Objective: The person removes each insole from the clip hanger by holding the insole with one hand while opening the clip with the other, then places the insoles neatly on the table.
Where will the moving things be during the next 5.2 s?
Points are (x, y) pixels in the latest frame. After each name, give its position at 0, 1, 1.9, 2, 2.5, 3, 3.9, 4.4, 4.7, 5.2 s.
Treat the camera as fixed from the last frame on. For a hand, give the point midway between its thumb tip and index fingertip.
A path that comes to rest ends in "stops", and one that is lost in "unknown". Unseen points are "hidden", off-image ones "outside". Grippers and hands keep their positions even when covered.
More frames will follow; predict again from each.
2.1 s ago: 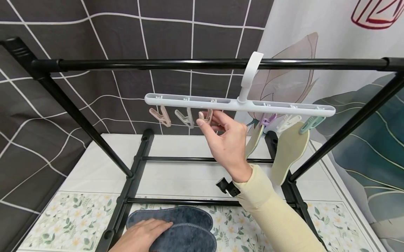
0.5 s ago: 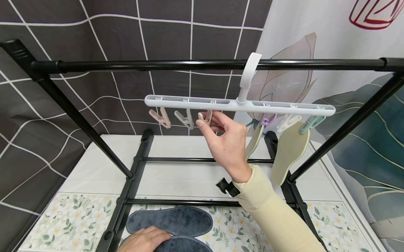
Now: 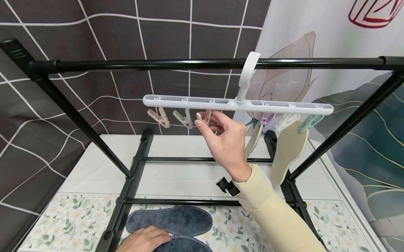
white clip hanger: (238, 105) (236, 106) (233, 107) (233, 107) (230, 107) (230, 107) (230, 107) (230, 107) (229, 109) (229, 111)
pale yellow insole: (252, 141) (252, 141) (252, 141) (252, 141) (252, 141) (252, 141) (252, 141) (252, 141) (237, 154) (237, 157)
left hand: outside outside (174, 234) (176, 233) (181, 224) (188, 208) (217, 165) (237, 155) (243, 156) (244, 158)
right hand: (201, 116) (202, 116) (207, 115) (209, 115) (225, 122) (257, 126) (274, 129) (269, 127) (263, 125) (258, 123)

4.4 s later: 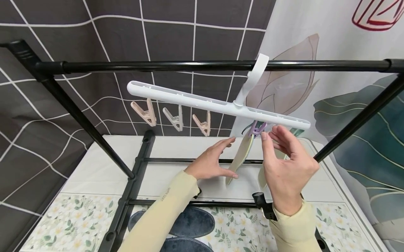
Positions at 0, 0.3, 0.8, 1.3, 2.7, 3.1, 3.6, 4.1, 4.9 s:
white clip hanger: (232, 109) (234, 110) (234, 112) (233, 113) (234, 116) (236, 116) (237, 116) (237, 115) (241, 114)
left hand: (240, 157) (246, 157) (247, 160) (248, 162) (247, 164) (246, 163) (244, 162) (243, 163) (240, 164)
right hand: (274, 129) (267, 127) (262, 125) (258, 125) (260, 126) (260, 125) (259, 124) (259, 124) (263, 124)

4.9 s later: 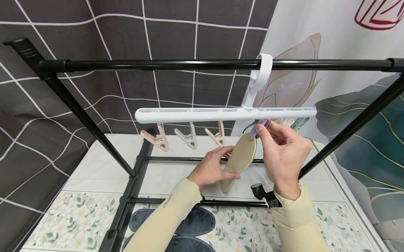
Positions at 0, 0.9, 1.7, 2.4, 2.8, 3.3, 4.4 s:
white clip hanger: (242, 113) (246, 114) stops
pale yellow insole: (239, 160) (237, 159) (238, 162) (241, 169) (242, 176) (246, 182) (252, 197)
left hand: (241, 163) (237, 162) (235, 164) (237, 172) (237, 176) (242, 181) (249, 199)
right hand: (265, 123) (269, 123) (274, 123) stops

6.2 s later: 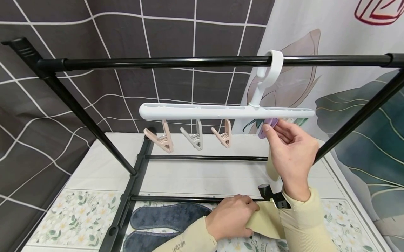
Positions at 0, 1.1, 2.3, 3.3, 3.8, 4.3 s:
pale yellow insole: (260, 218) (263, 223) stops
left hand: (257, 222) (258, 229) (259, 227) (258, 230) (258, 227) (267, 220)
right hand: (273, 122) (273, 123) (273, 122) (276, 123) (288, 130) (303, 135)

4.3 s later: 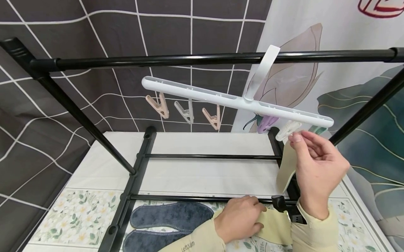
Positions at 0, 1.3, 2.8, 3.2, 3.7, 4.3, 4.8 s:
white clip hanger: (244, 104) (244, 104) (242, 106) (239, 105) (236, 104) (234, 104) (233, 106)
pale yellow insole: (265, 225) (257, 224) stops
pale yellow insole: (287, 165) (287, 165) (276, 148) (275, 151) (275, 152) (273, 152) (269, 152)
left hand: (266, 220) (264, 156) (278, 147) (283, 151) (280, 153) (277, 154) (275, 153)
right hand: (303, 133) (319, 120) (307, 115) (306, 118) stops

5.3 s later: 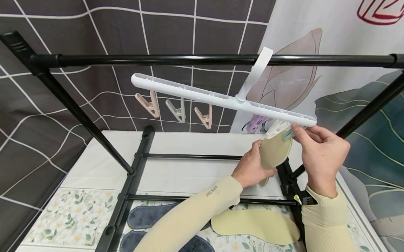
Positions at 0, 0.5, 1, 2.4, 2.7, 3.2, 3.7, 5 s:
white clip hanger: (235, 104) (234, 107) (234, 108) (240, 111) (239, 111) (240, 110) (242, 111) (243, 108)
pale yellow insole: (274, 153) (273, 154) (273, 154) (270, 153) (271, 155) (267, 157) (265, 161) (266, 176)
left hand: (273, 155) (272, 155) (272, 155) (265, 156) (263, 159) (258, 160) (256, 164) (256, 177)
right hand: (303, 125) (301, 124) (304, 123) (309, 121) (308, 122) (309, 121) (310, 122) (312, 124)

